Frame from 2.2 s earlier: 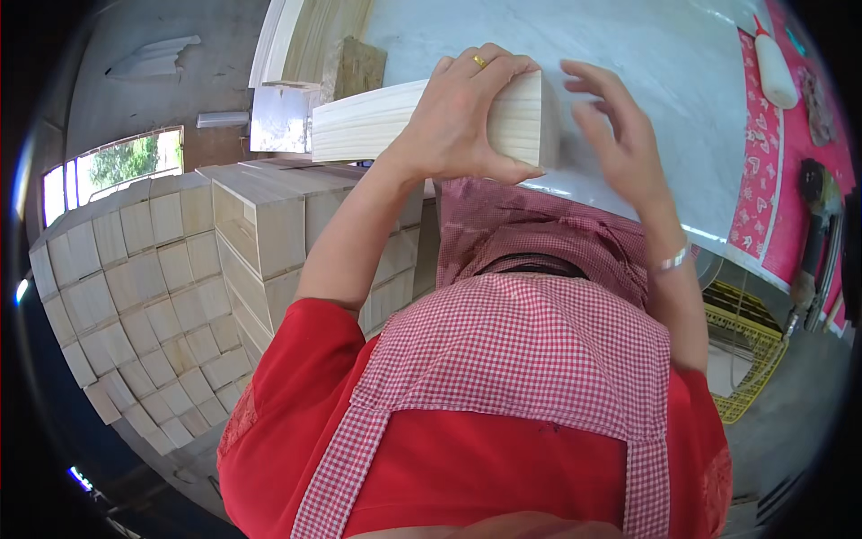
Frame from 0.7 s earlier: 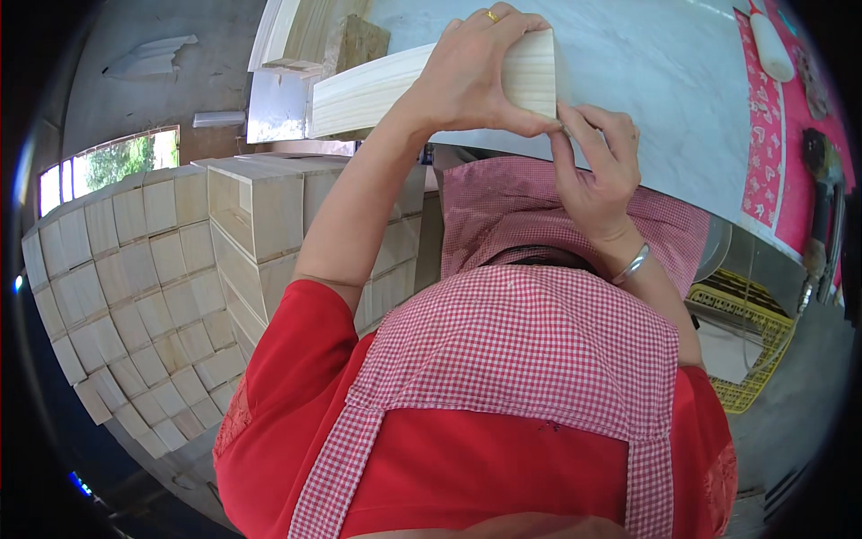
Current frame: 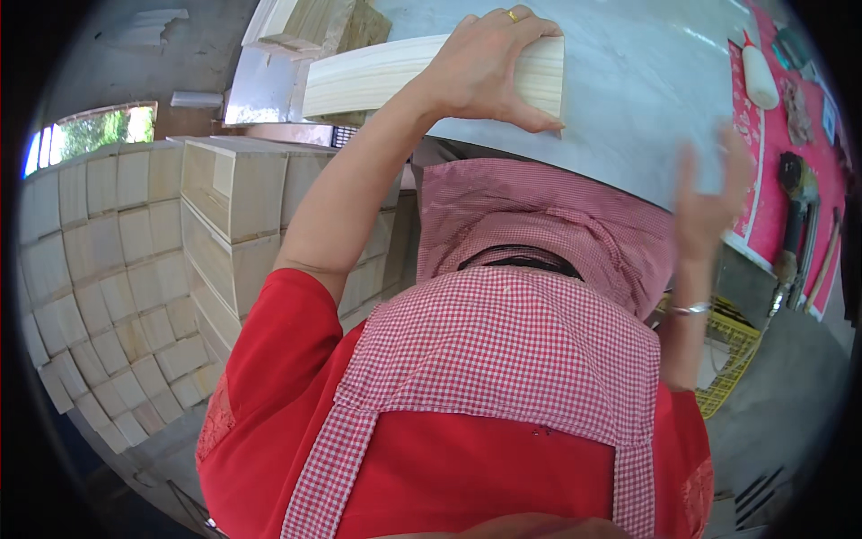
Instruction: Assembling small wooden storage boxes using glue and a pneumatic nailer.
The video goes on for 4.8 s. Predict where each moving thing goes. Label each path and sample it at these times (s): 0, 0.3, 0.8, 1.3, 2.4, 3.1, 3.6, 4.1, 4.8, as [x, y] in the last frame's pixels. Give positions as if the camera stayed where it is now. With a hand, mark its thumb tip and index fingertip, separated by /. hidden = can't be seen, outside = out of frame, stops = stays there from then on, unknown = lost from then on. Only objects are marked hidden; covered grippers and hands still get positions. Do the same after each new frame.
long striped-grain wooden board: [431, 75] [435, 66] [453, 63] [491, 59] [479, 57] [466, 67] [438, 64] outside [501, 83]
small square wooden end panel: [563, 88] [561, 122] [558, 125] [559, 127] [554, 128] [553, 131] [558, 115] hidden hidden
pneumatic nailer: [797, 209] [797, 193] [816, 187] [695, 107] [656, 79] [591, 9] [700, 42] [796, 186] [794, 196]
left hand: [550, 125]/[552, 35] [561, 121]/[560, 31] [568, 118]/[562, 29] [569, 119]/[563, 40] [568, 112]/[546, 46] [570, 119]/[545, 46] [558, 90]/[518, 13] outside [460, 112]/[472, 112]
right hand: [690, 144]/[720, 123] [778, 217]/[803, 217] [800, 205]/[810, 207] [717, 173]/[721, 115] [703, 133]/[708, 88] [670, 47]/[682, 29] [735, 79]/[744, 72] [789, 222]/[807, 198] outside

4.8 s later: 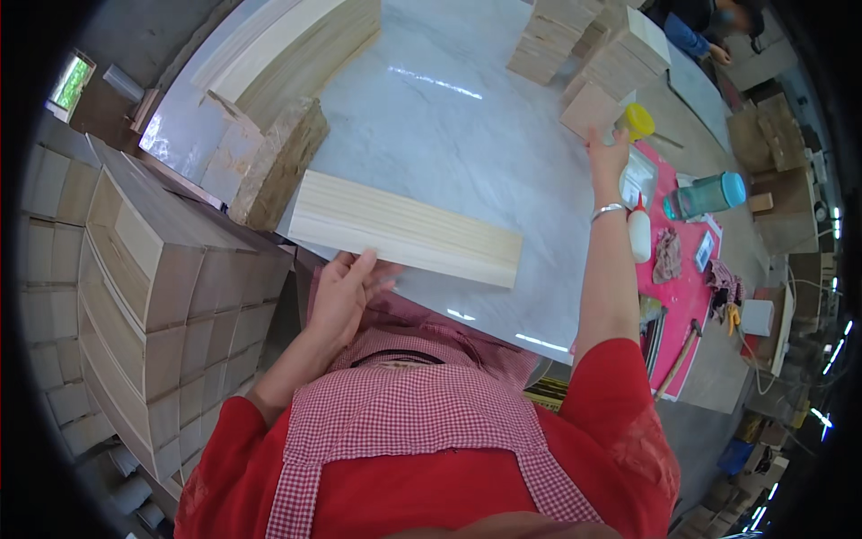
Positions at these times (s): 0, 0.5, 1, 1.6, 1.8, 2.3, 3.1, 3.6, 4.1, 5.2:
long striped-grain wooden board: [407, 232] [404, 232] [394, 226] [426, 229] [428, 229] [430, 227] [427, 224] [426, 223] [427, 221] [434, 206]
small square wooden end panel: [591, 112] [576, 196] [543, 285] [524, 266] [523, 267] [521, 266] [523, 266] [532, 272] [537, 271] [511, 308]
pneumatic nailer: [652, 327] [652, 327] [652, 327] [652, 327] [652, 327] [652, 327] [652, 327] [652, 327] [652, 327] [660, 311]
left hand: [365, 250]/[374, 248] [457, 326]/[457, 304] [488, 282]/[504, 222] [512, 296]/[547, 233] [512, 299]/[544, 234] [514, 303]/[543, 236] [506, 292]/[545, 230] [504, 294]/[542, 230] [505, 295]/[540, 230] [534, 291]/[556, 229]
right hand: [595, 126]/[617, 125] [586, 199]/[602, 198] [523, 288]/[544, 272] [494, 277]/[535, 243] [491, 277]/[534, 243] [487, 278]/[531, 244] [491, 276]/[533, 245] [494, 281]/[546, 245] [504, 310]/[528, 288] [650, 331]/[661, 321]

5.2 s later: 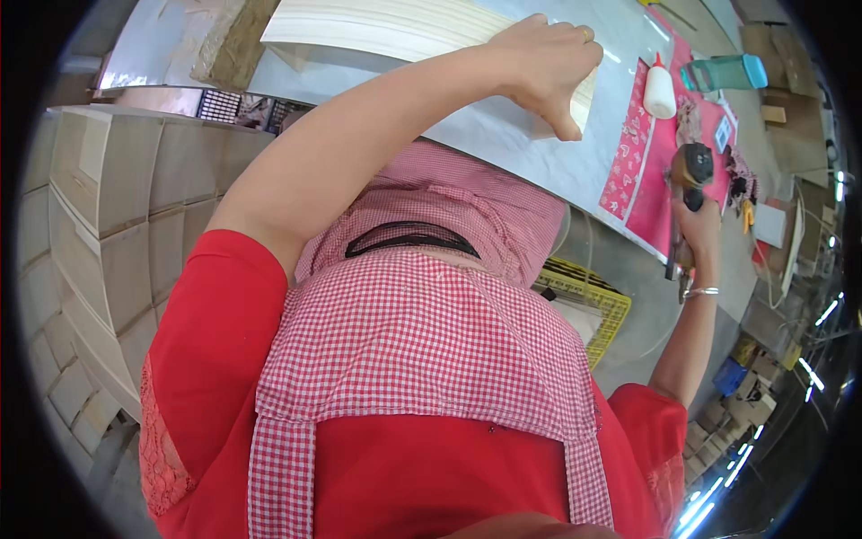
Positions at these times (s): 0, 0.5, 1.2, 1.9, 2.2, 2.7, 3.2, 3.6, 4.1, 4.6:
long striped-grain wooden board: [438, 32] [439, 33] [432, 37] [431, 34] [429, 36] [433, 32] [460, 70] [463, 95] [467, 89] [473, 104]
small square wooden end panel: [290, 57] [288, 54] [286, 57] [287, 61] [287, 61] [287, 58] outside [331, 23] [360, 40] [378, 42]
small square wooden end panel: [545, 129] [543, 127] [540, 127] [540, 130] [539, 131] [545, 128] [618, 103] [590, 141] [609, 130] [618, 128]
pneumatic nailer: [691, 182] [677, 162] [663, 146] [674, 79] [664, 66] [689, 80] [686, 178] [661, 185] stops
white glue bottle with red nozzle: [659, 90] [659, 90] [659, 90] [659, 90] [659, 90] [659, 90] [659, 90] [657, 85] [732, 104] [448, 61]
left hand: [564, 125]/[583, 61] [561, 131]/[573, 66] [563, 126]/[575, 61] [563, 129]/[561, 61] [563, 131]/[560, 65] [571, 119]/[569, 55] [485, 107]/[493, 88] [501, 131]/[510, 82] [524, 138]/[519, 75] [491, 119]/[486, 67]
right hand: [680, 204]/[689, 197] [672, 201]/[685, 165] [667, 181]/[675, 153] [675, 127]/[684, 106] [671, 125]/[678, 100] [685, 130]/[695, 107] [674, 201]/[695, 184] [653, 87]/[680, 90] [743, 126]/[733, 111] [461, 72]/[504, 24]

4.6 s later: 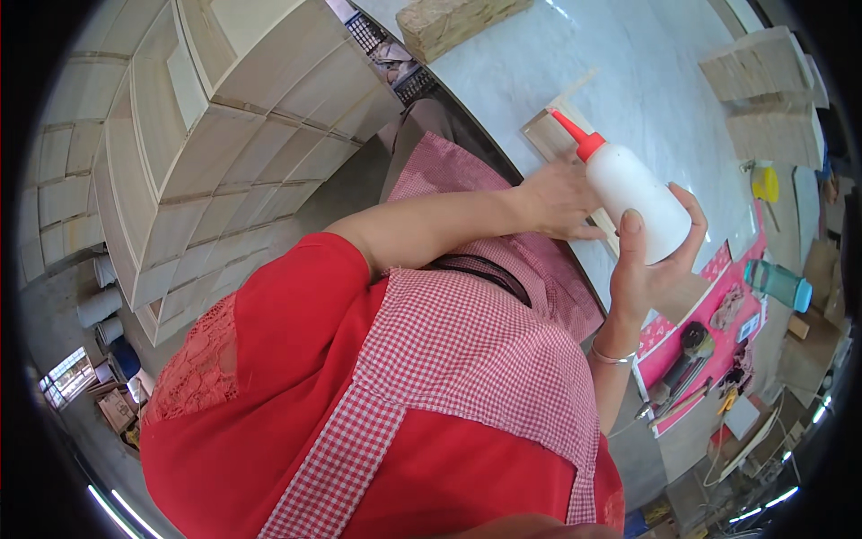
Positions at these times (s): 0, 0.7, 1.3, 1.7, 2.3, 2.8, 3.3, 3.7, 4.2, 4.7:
long striped-grain wooden board: [595, 209] [600, 209] [606, 202] [604, 205] [604, 198] [594, 162] [595, 170] [594, 169] [598, 167] [599, 184]
small square wooden end panel: [558, 105] [558, 103] [561, 102] [558, 102] [561, 102] [537, 54] [541, 55] [540, 55] [544, 53] [553, 57]
small square wooden end panel: [684, 296] [682, 297] [685, 296] [686, 297] [687, 299] [671, 256] [671, 255] [670, 257] [672, 255] [678, 276]
white glue bottle with red nozzle: [633, 198] [643, 177] [672, 141] [651, 166] [699, 160] [717, 355] [710, 349] [732, 322] [710, 356] [718, 278]
left hand: [601, 230]/[623, 187] [606, 237]/[626, 187] [605, 238]/[624, 187] [603, 239]/[622, 189] [600, 238]/[623, 189] [572, 182]/[602, 144] [569, 178]/[598, 140] [567, 179]/[597, 141] [569, 177]/[599, 139] [620, 122]/[632, 76]
right hand: [632, 209]/[676, 190] [647, 182]/[677, 176] [681, 142]/[699, 150] [665, 162]/[680, 162] [714, 158]/[717, 160] [726, 370]/[728, 353] [716, 352]/[724, 345] [736, 319]/[742, 321] [712, 358]/[723, 353] [713, 277]/[714, 297]

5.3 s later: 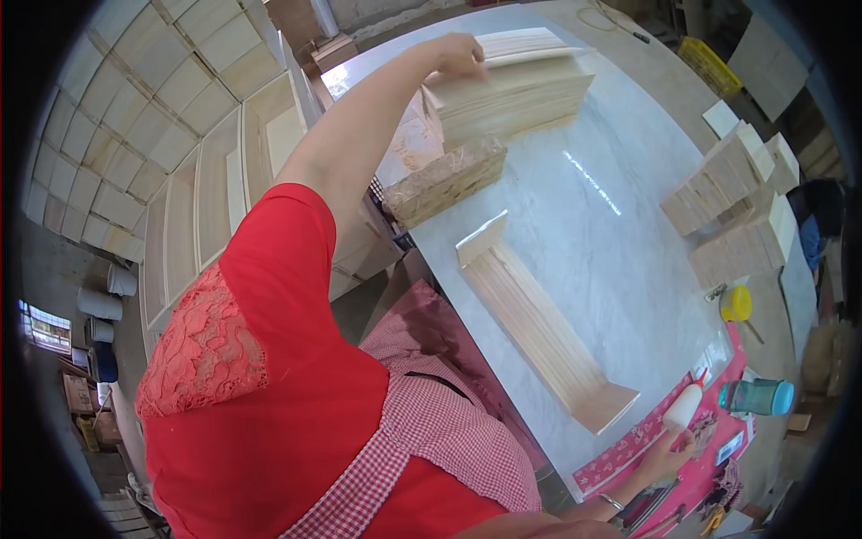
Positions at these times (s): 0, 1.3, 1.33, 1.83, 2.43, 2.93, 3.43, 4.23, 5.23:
small square wooden end panel: [606, 407] [606, 407] [606, 407] [600, 394] [594, 381] [588, 381] [589, 380] [591, 389] [594, 380]
long pale wooden board: [505, 63] [630, 356] [633, 355] [579, 375] [580, 360] [582, 356] [579, 355] [575, 352] [572, 348]
left hand: [484, 88]/[467, 66] [567, 335]/[600, 328] [573, 341]/[610, 331] [581, 412]/[654, 381] [569, 408]/[631, 373] [567, 406]/[630, 369] unknown
right hand: [680, 429]/[685, 433] [682, 431]/[695, 416] [680, 430]/[694, 415] [615, 418]/[638, 395] [564, 407]/[624, 376] [558, 407]/[618, 372] [558, 408]/[617, 372] [558, 406]/[623, 385] [528, 417]/[589, 404]

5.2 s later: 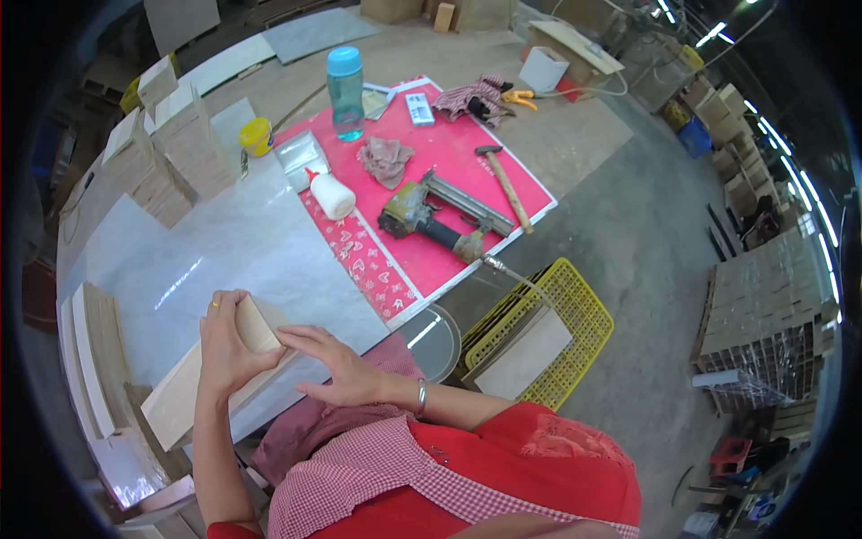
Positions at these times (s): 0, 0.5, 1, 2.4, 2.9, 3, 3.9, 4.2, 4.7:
small square wooden end panel: [273, 321] [275, 322] [282, 335] [276, 326] [276, 330] [277, 332] [286, 346] [282, 357] [282, 355]
long pale wooden board: [202, 375] [200, 376] [198, 368] [206, 379] [201, 381] [207, 392] [206, 362] [205, 369] [206, 369]
pneumatic nailer: [434, 220] [434, 220] [434, 220] [434, 220] [434, 220] [413, 209] [324, 277] [297, 309] [294, 305]
left hand: [273, 350]/[243, 298] [276, 349]/[245, 297] [279, 341]/[245, 290] [284, 356]/[250, 301] [282, 358]/[248, 303] [280, 354]/[246, 301] [293, 329]/[243, 289] [289, 340]/[249, 296] [285, 337]/[243, 297]
right hand: [305, 388]/[280, 334] [258, 342]/[255, 284] [272, 365]/[266, 303] [367, 156]/[379, 150] [399, 191]/[417, 175] [410, 221]/[428, 197] [365, 278]/[359, 249] [346, 310]/[327, 266] [343, 305]/[324, 266]

